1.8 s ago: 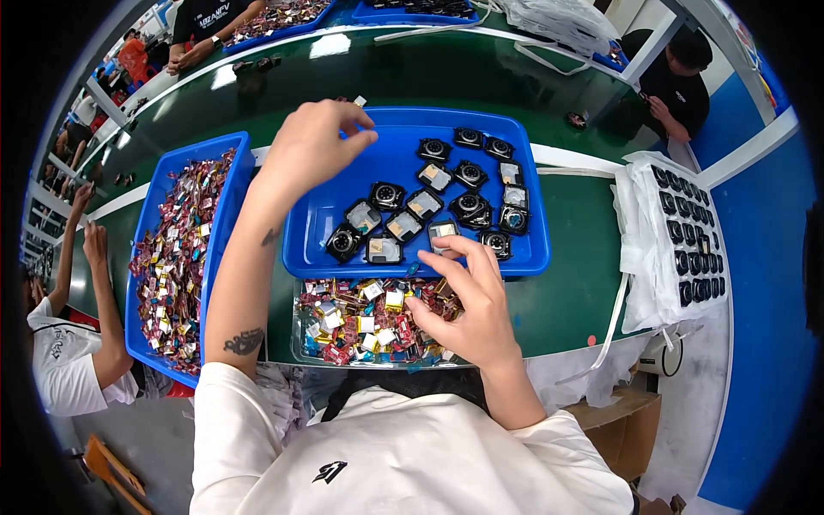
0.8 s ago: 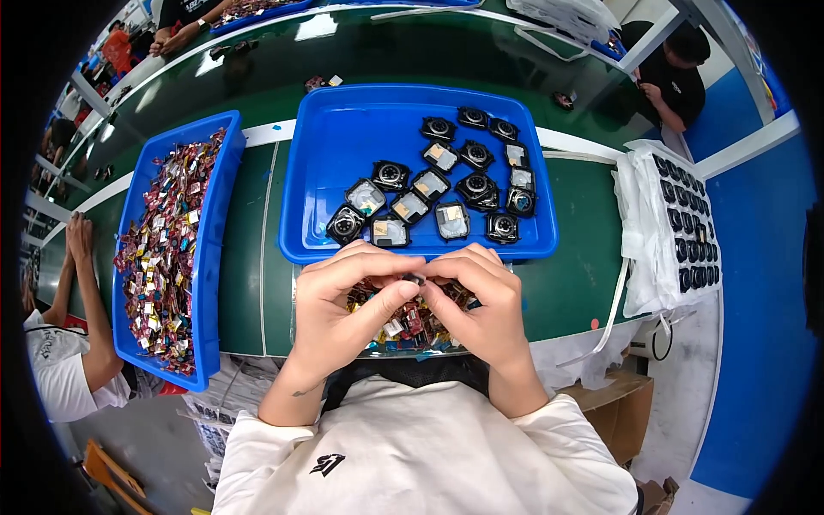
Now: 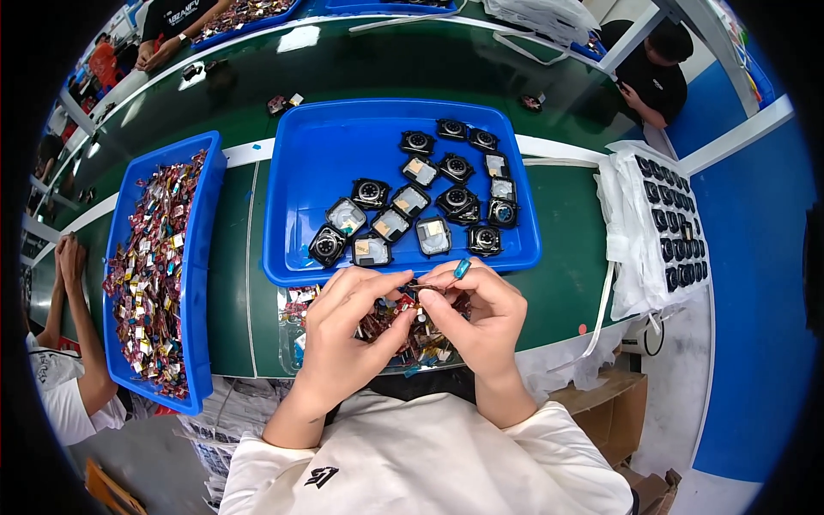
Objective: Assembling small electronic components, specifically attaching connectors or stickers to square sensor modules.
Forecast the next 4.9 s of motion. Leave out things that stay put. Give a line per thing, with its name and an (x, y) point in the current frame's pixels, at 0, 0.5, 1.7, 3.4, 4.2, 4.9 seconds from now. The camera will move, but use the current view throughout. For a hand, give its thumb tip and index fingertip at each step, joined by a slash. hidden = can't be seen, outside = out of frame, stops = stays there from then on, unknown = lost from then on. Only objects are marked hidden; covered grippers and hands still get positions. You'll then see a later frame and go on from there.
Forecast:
red circuit board with battery: (427, 286) (433, 276) (417, 313) (376, 324) (365, 316) (366, 317)
black smartwatch case: (457, 200) (457, 200) (457, 200) (463, 200) (394, 299) (393, 299)
left hand: (406, 314)/(408, 279) (409, 317)/(407, 277) (398, 342)/(393, 308) (382, 322)/(379, 320) (384, 306)/(380, 304) (384, 303)/(383, 305)
right hand: (423, 294)/(434, 284) (437, 285)/(457, 280) (421, 322)/(430, 303) (462, 211)/(464, 189) (399, 310)/(402, 280) (401, 314)/(402, 285)

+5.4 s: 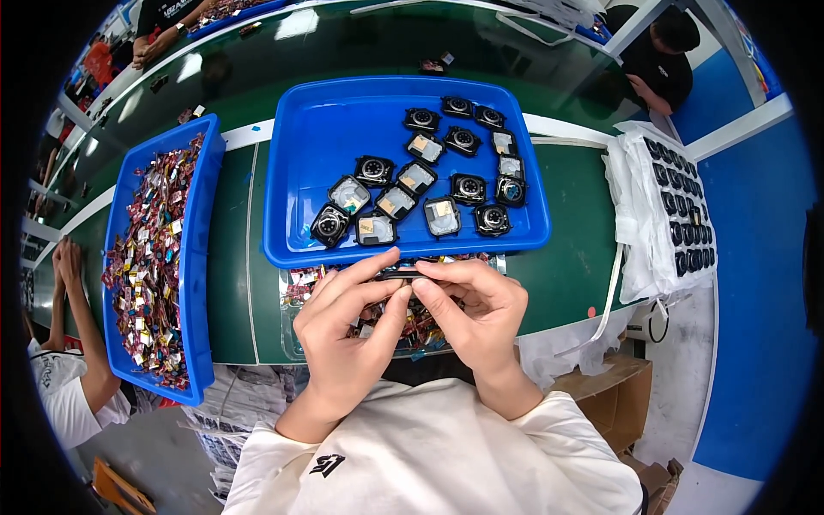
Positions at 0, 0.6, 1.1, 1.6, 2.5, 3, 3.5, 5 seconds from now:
red circuit board with battery: (386, 296) (409, 303) (414, 303) (415, 289) (542, 91) (526, 91) stops
black smartwatch case: (402, 272) (433, 283) (425, 298) (421, 282) (548, 91) (526, 93) stops
red circuit board with battery: hidden hidden hidden hidden hidden hidden (396, 277) (448, 271)
left hand: (402, 294)/(399, 285) (406, 313)/(393, 304) (402, 307)/(390, 302) (346, 289)/(371, 306) (340, 279)/(329, 286) (384, 294)/(381, 274) (398, 283)/(391, 263) (368, 272)/(367, 247)
right hand: (419, 283)/(421, 265) (430, 282)/(431, 259) (419, 305)/(427, 280) (429, 283)/(429, 257) (554, 84)/(557, 91) (533, 127)/(528, 116) (406, 303)/(407, 276) (461, 263)/(458, 266)

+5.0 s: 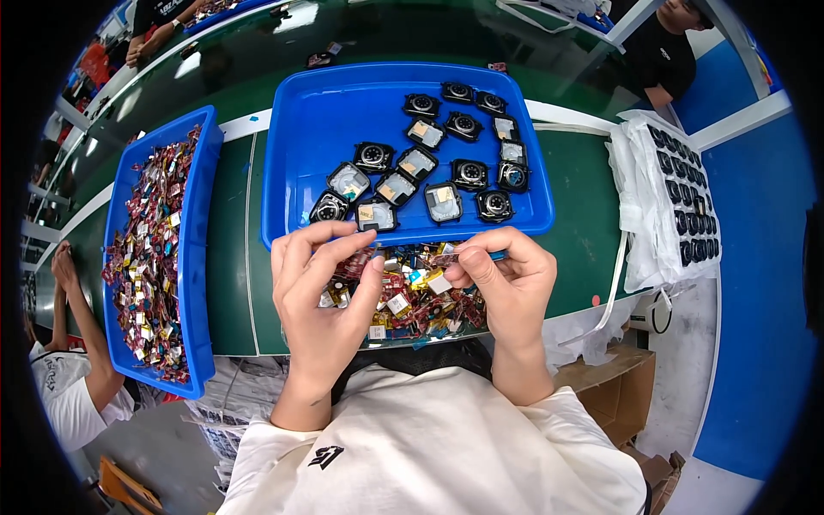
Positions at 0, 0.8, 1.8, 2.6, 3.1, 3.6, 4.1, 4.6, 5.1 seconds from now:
red circuit board with battery: (449, 257) (420, 291) (426, 309) (341, 279) (370, 285) (364, 281) (359, 279) (384, 282) (411, 274)
black smartwatch case: (443, 202) (443, 202) (443, 202) (440, 204) (438, 229) (411, 254) (406, 251) (421, 255) (429, 263)
left hand: (368, 260)/(367, 234) (412, 296)/(406, 280) (416, 307)/(413, 293) (354, 275)/(353, 272) (398, 273)/(397, 269) (398, 256)/(395, 251) (403, 257)/(400, 251) (400, 278)/(392, 264) (405, 279)/(393, 249)
right hand: (463, 248)/(460, 252) (432, 286)/(437, 278) (439, 312)/(444, 310) (453, 215)/(443, 183) (446, 221)/(445, 191) (419, 260)/(419, 228) (417, 256)/(420, 234) (429, 251)/(428, 231) (428, 264)/(431, 246)

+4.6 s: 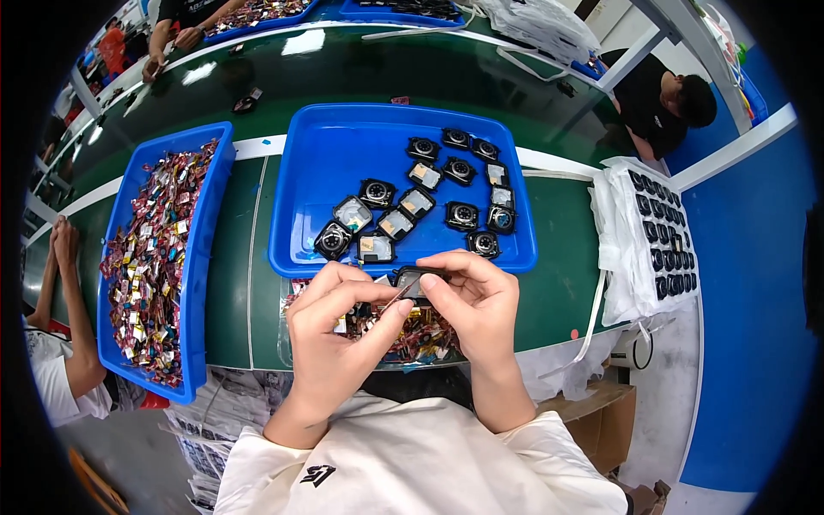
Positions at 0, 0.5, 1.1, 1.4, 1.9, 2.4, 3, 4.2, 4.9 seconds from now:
red circuit board with battery: (393, 299) (421, 291) (420, 287) (398, 283) (408, 329) (394, 249) (504, 113) (403, 67) (403, 67)
black smartwatch case: (420, 282) (428, 288) (422, 287) (408, 284) (418, 339) (414, 269) (509, 114) (420, 76) (420, 76)
left hand: (397, 303)/(391, 290) (402, 304)/(392, 277) (404, 298)/(398, 285) (389, 291)/(382, 282) (408, 339)/(407, 325) (367, 306)/(365, 260) (273, 249)/(287, 264) (390, 293)/(388, 288) (392, 294)/(386, 285)
right hand: (424, 281)/(424, 263) (422, 293)/(426, 276) (417, 296)/(427, 276) (443, 287)/(439, 267) (435, 363)/(417, 351) (446, 275)/(433, 266) (520, 119)/(519, 114) (385, 315)/(406, 310) (413, 286)/(413, 277)

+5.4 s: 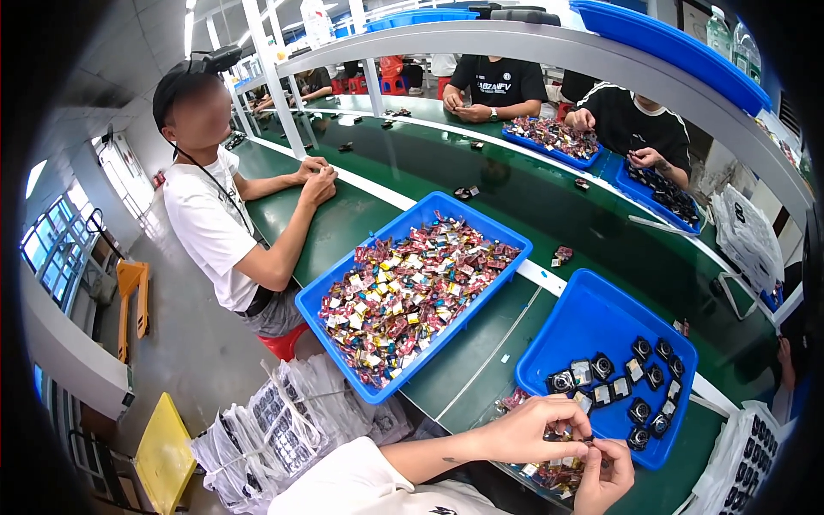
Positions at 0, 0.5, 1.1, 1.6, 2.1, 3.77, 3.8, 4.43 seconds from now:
red circuit board with battery: (586, 442) (578, 436) (586, 457) (589, 460) (566, 440) (585, 436) (584, 436) (599, 446)
black smartwatch case: (619, 386) (619, 386) (619, 386) (619, 386) (619, 386) (590, 438) (590, 438) (600, 449)
left hand: (584, 445)/(577, 437) (565, 449)/(565, 431) (557, 469)/(564, 461) (563, 469)/(569, 462) (549, 447)/(549, 442) (577, 435)/(575, 433) (577, 435)/(575, 432) (564, 453)/(563, 447)
right hand: (590, 447)/(594, 441) (581, 449)/(590, 437) (580, 467)/(578, 466) (587, 469)/(573, 474) (600, 442)/(601, 432) (587, 441)/(599, 424) (588, 441)/(598, 425) (592, 445)/(608, 439)

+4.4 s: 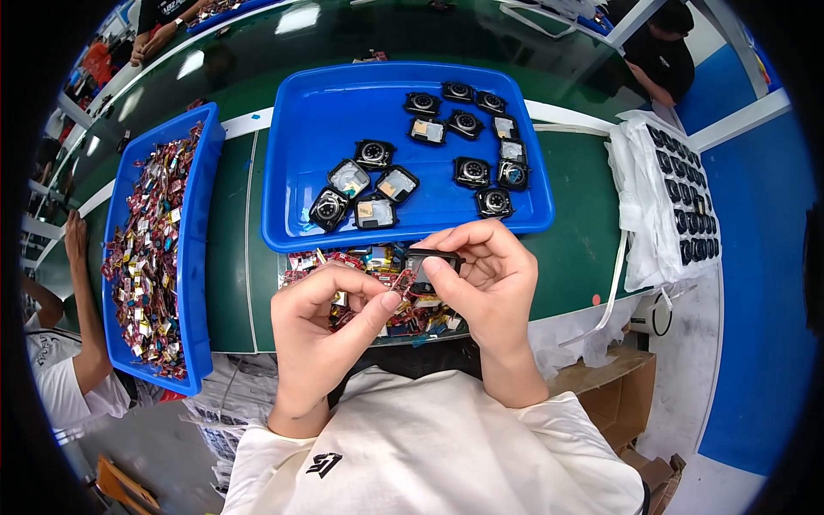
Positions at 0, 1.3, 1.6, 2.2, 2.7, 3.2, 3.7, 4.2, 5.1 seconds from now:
red circuit board with battery: (404, 282) (392, 288) (386, 355) (425, 81) (505, 67) (478, 60) stops
black smartwatch case: (433, 268) (430, 294) (401, 361) (430, 89) (512, 69) (482, 62) stops
red circuit board with battery: hidden hidden hidden hidden hidden (344, 265) (363, 261) (373, 278) (384, 286)
left hand: (393, 300)/(383, 295) (396, 292)/(385, 282) (406, 331)/(401, 319) (331, 275)/(322, 241) (296, 271)/(294, 259) (337, 273)/(334, 258) (353, 250)/(346, 236) (358, 284)/(358, 272) (373, 294)/(366, 284)
right hand: (426, 264)/(442, 243) (420, 292)/(421, 266) (442, 361)/(426, 348) (465, 80)/(457, 82) (519, 63)/(521, 70) (464, 214)/(461, 204) (365, 276)/(375, 258) (389, 283)/(394, 272) (402, 298)/(403, 279)

